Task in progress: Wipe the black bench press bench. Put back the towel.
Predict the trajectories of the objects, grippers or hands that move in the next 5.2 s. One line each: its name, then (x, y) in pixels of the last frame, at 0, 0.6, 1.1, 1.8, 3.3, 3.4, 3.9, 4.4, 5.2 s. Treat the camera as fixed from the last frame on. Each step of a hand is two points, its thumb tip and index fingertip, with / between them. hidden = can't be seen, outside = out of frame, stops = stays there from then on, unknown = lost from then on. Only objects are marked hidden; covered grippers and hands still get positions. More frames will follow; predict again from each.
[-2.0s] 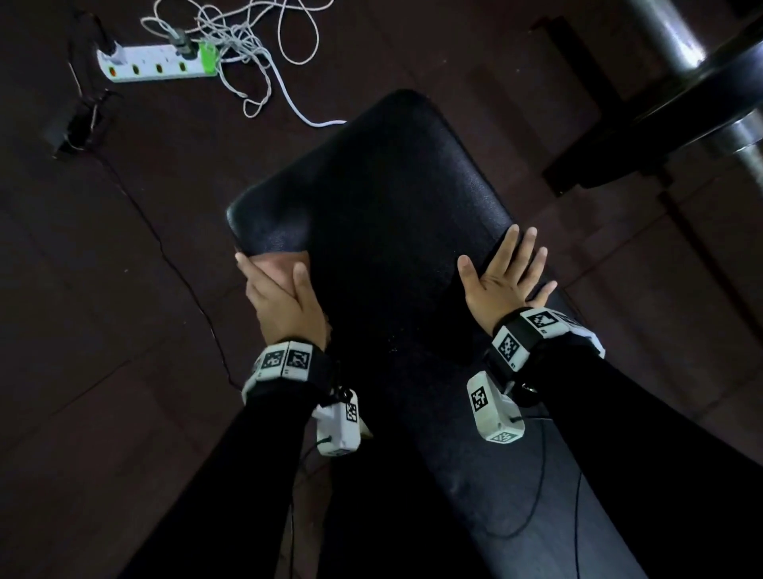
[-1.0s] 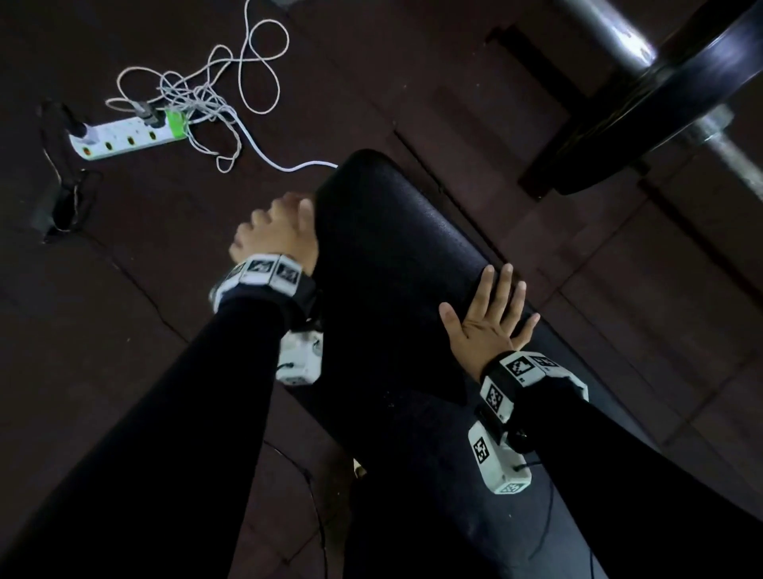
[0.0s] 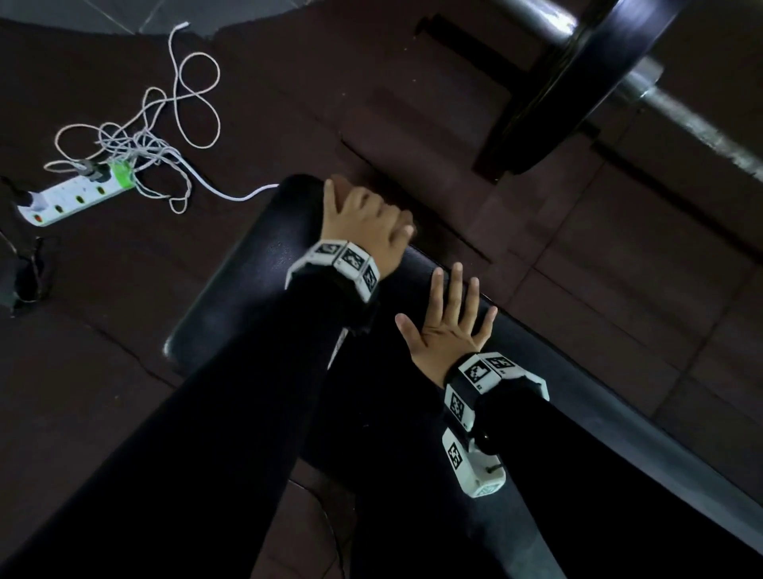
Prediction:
small brown towel: (353, 196) (396, 234) (480, 318) (563, 390) hidden hidden hidden hidden hidden
left hand: (406, 226)/(392, 215) (435, 262)/(418, 235) (470, 324)/(452, 272) (405, 366)/(396, 317) unknown
right hand: (398, 312)/(438, 266) (509, 329)/(514, 304) (518, 311)/(536, 288) (565, 388)/(563, 350) unknown

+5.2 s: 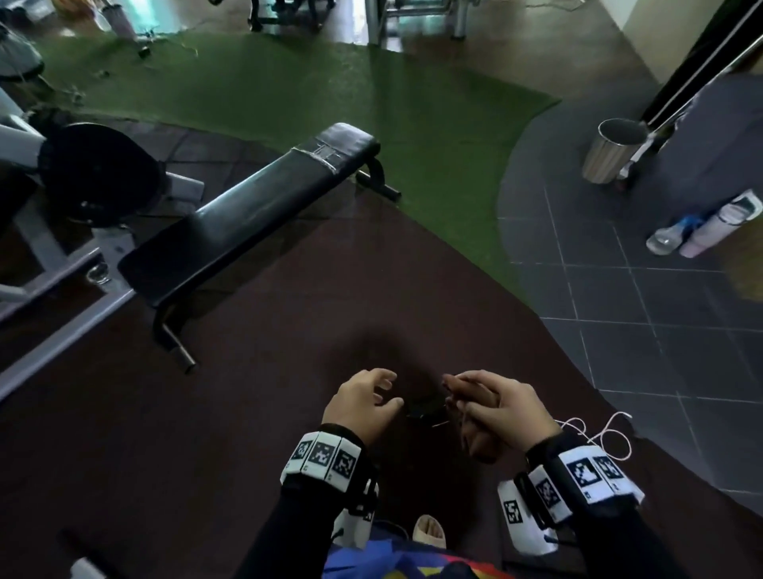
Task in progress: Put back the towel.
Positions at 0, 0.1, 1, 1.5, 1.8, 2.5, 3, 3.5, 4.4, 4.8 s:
small brown towel: (475, 415) (463, 377) (462, 169) (524, 105) (542, 81) (626, 52) (714, 39) outside outside outside
left hand: (402, 398)/(399, 376) (398, 360)/(396, 341) (428, 157)/(432, 151) (493, 102)/(496, 97) (516, 78)/(519, 77) (602, 50)/(608, 49) (692, 37)/(701, 37) (749, 26)/(755, 29) outside outside
right hand: (464, 407)/(456, 389) (453, 371)/(443, 350) (456, 173)/(454, 151) (519, 112)/(520, 87) (537, 84)/(538, 67) (620, 54)/(628, 40) (711, 39)/(717, 29) outside outside outside

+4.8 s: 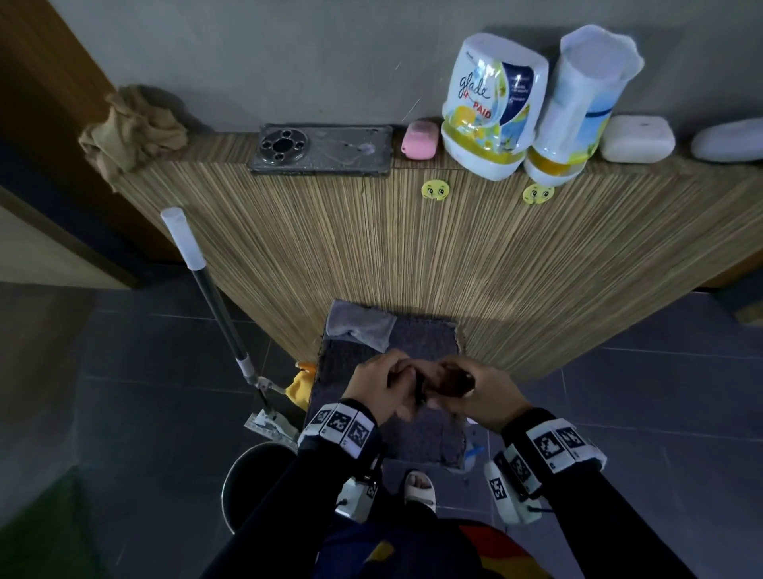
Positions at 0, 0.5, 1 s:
small brown towel: (429, 382) (399, 365) (401, 375)
left hand: (410, 370)/(409, 364) (368, 361)/(373, 360) (364, 385)/(379, 378)
right hand: (431, 397)/(434, 369) (440, 363)/(430, 362) (441, 395)/(428, 385)

